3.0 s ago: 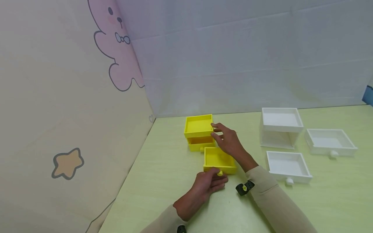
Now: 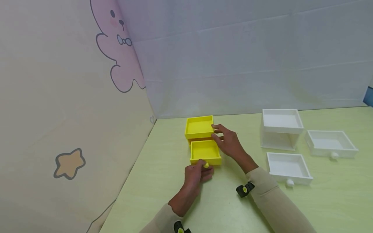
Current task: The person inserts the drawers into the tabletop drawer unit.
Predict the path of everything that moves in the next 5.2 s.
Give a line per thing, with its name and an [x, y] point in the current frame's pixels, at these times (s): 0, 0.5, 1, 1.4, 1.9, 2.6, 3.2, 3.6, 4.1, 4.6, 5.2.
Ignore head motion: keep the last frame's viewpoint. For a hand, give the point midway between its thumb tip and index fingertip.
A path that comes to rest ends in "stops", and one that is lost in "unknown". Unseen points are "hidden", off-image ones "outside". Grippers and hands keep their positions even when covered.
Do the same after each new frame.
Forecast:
yellow plastic drawer with knob: [205, 152] [202, 150] [201, 150] [201, 149] [200, 148] [199, 148] stops
left hand: [206, 164] [203, 162] [202, 161] [202, 160] [201, 159] [200, 159] [201, 158] [201, 157] [201, 155] stops

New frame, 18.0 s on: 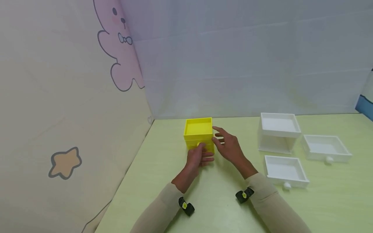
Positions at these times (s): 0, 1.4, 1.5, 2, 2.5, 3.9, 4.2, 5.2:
left hand: [206, 147] [224, 149] [224, 149] [229, 147] [230, 143] [248, 133] [251, 130] [264, 123]
right hand: [211, 133] [228, 132] [229, 133] [232, 135] [237, 136] [253, 135] [254, 136] [264, 142]

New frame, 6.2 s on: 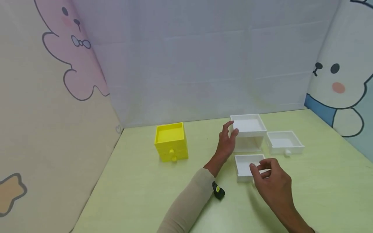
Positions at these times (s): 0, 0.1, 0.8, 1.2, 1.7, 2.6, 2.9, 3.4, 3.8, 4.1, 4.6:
white plastic drawer with knob: [249, 168] [249, 168] [249, 168] [249, 168] [252, 165] [253, 161] [250, 162] [249, 160] [248, 157] [247, 157] [243, 156]
right hand: [254, 164] [255, 168] [251, 180] [251, 181] [251, 186] [250, 180] [252, 179] [253, 178] [252, 175] [252, 172] [252, 171]

